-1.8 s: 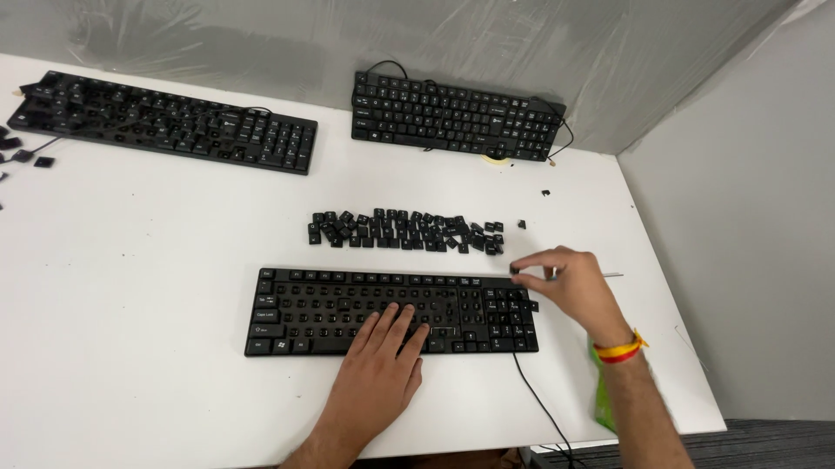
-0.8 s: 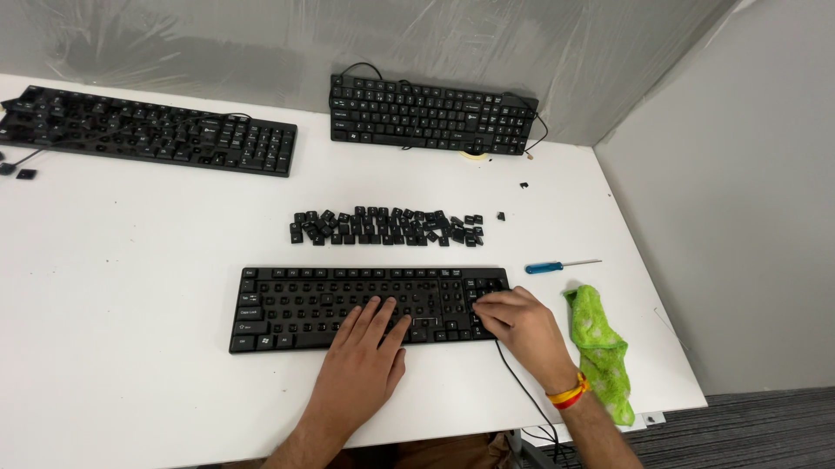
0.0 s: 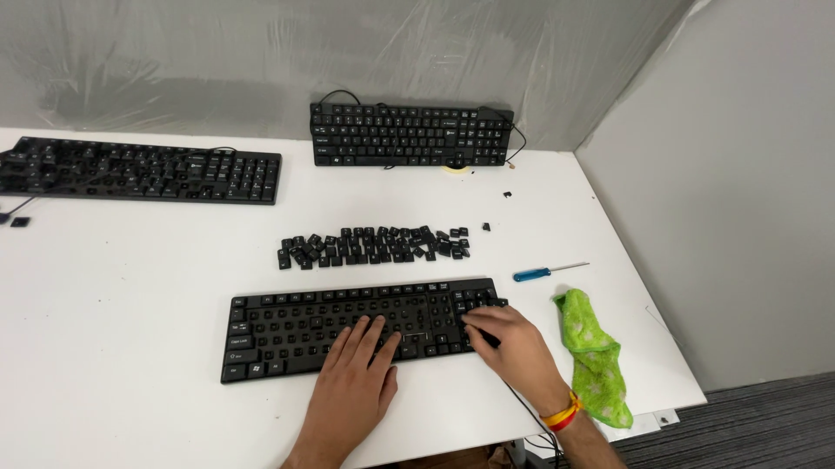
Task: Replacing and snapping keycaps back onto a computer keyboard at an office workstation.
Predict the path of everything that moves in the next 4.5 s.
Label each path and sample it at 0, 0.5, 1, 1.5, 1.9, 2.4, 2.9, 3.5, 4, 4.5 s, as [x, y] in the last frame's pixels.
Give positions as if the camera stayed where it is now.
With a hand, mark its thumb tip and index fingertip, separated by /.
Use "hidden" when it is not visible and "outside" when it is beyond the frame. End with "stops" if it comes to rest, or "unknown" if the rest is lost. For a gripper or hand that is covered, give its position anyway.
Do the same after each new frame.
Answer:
left hand: [393, 369]/[393, 337] [394, 370]/[394, 338] [395, 369]/[394, 337] [396, 370]/[395, 339] [395, 368]/[394, 335] [431, 454]/[439, 398] [433, 461]/[428, 401] [380, 382]/[379, 347] [408, 415]/[397, 351] [424, 445]/[433, 405]
right hand: [472, 330]/[468, 315] [493, 239]/[492, 231] [481, 251]/[476, 244] [471, 258]/[472, 249] [518, 334]/[519, 319] [544, 415]/[554, 381] [537, 364]/[544, 349] [489, 331]/[499, 306] [491, 332]/[498, 307] [485, 311]/[490, 294]

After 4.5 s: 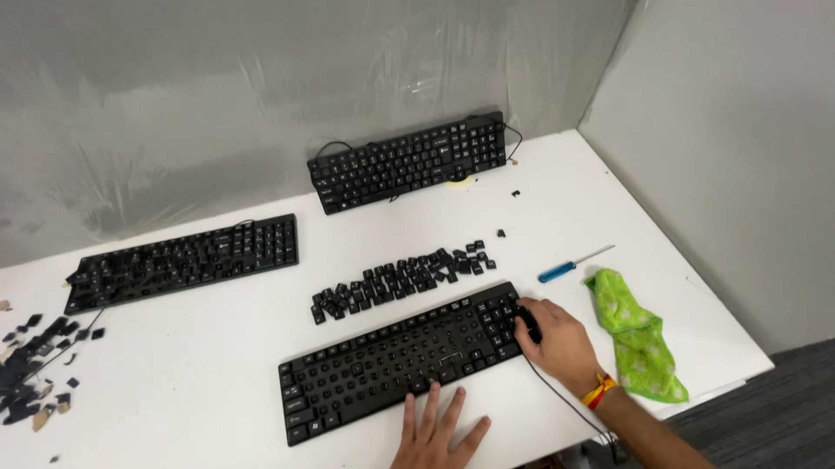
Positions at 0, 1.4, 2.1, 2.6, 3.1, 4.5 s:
left hand: [485, 459]/[487, 418] [393, 412]/[394, 385] [395, 404]/[393, 376] [391, 403]/[390, 374] stops

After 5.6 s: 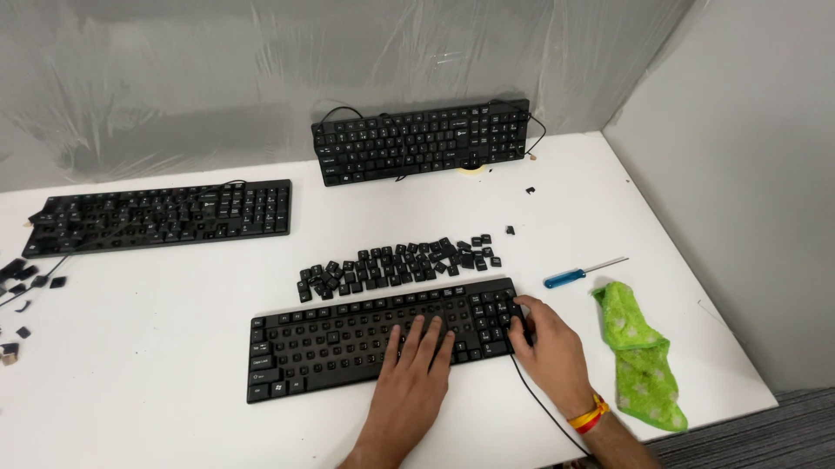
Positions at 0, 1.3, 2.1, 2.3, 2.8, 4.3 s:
right hand: [515, 320]/[520, 298] [517, 269]/[517, 257] [495, 240]/[493, 235] [497, 241]/[497, 234] [502, 247]/[503, 238] [503, 245]/[502, 231]

